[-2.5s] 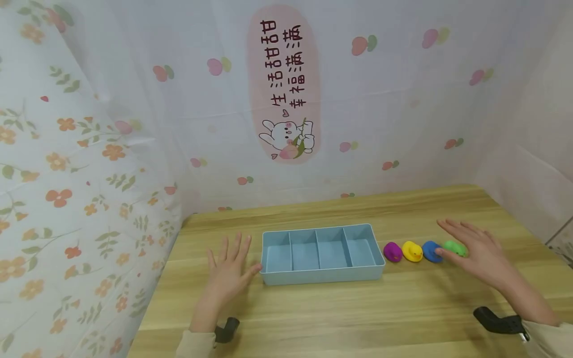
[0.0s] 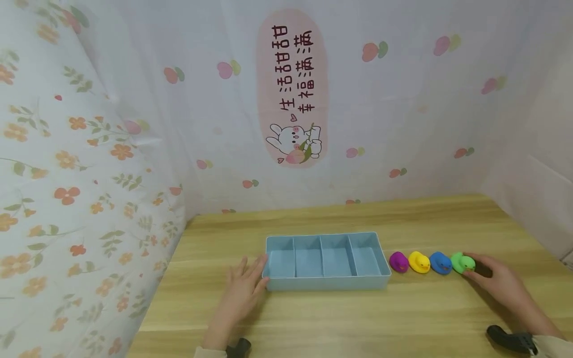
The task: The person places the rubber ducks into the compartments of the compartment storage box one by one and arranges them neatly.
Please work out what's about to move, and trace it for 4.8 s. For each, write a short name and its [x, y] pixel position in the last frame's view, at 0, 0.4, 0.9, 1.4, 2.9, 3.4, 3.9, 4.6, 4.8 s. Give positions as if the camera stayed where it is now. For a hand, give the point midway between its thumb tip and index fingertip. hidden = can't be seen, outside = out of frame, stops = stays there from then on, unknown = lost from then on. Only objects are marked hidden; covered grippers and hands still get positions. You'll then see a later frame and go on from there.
green rubber duck: [463, 263] [464, 264] [465, 261] [456, 252] [421, 251] [406, 248] [396, 247] [385, 247] [382, 247]
right hand: [468, 262] [470, 265] [472, 263] [463, 255] [428, 253] [412, 250] [402, 248] [393, 248] [389, 248]

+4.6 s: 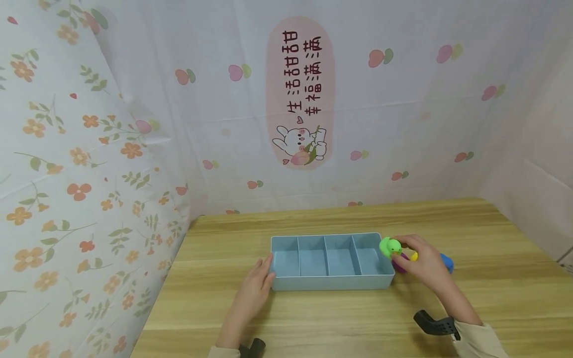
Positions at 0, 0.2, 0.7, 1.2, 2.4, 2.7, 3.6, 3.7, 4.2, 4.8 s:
green rubber duck: [389, 247] [386, 247] [376, 246] [367, 248] [342, 248] [338, 247] [318, 246] [315, 247] [301, 249] [289, 250]
right hand: [396, 248] [393, 248] [383, 249] [373, 250] [348, 251] [343, 251] [323, 249] [320, 249] [305, 252] [292, 253]

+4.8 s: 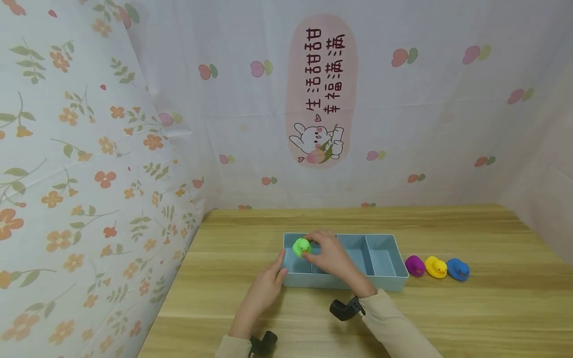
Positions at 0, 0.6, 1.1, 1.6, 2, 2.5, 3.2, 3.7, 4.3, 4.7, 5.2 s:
green rubber duck: [302, 247] [298, 252] [297, 254] [295, 258] stops
right hand: [304, 250] [301, 252] [298, 255] [299, 260] [301, 263] [299, 259] [305, 251] [320, 246] [337, 244] [348, 245] [359, 245]

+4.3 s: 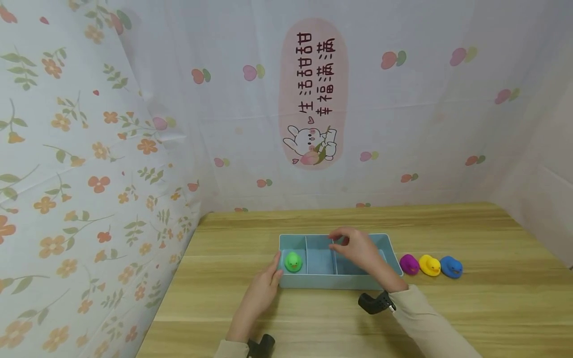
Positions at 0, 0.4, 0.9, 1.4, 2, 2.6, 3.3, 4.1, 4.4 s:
right hand: [332, 244] [342, 245] [354, 245] [365, 246] [384, 248] [407, 250] [434, 252] [452, 259] [455, 265]

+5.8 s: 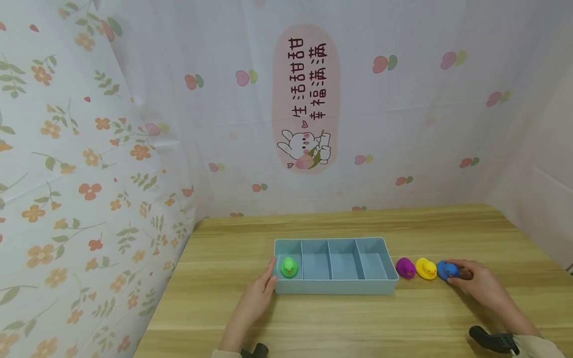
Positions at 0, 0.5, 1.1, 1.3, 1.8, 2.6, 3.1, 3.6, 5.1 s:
blue rubber duck: [448, 270] [449, 269] [450, 265] [447, 263] [436, 257] [421, 251] [408, 250] [392, 250] [361, 255]
right hand: [451, 271] [453, 269] [455, 265] [452, 263] [441, 257] [427, 253] [414, 252] [397, 251] [368, 258]

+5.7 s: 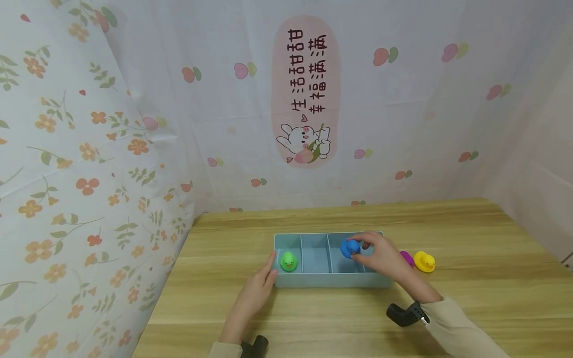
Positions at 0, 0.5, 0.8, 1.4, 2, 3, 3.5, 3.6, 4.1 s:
blue rubber duck: [350, 248] [340, 245] [331, 248] [323, 250] [317, 256] [314, 260] stops
right hand: [354, 251] [343, 249] [335, 250] [326, 254] [320, 258] stops

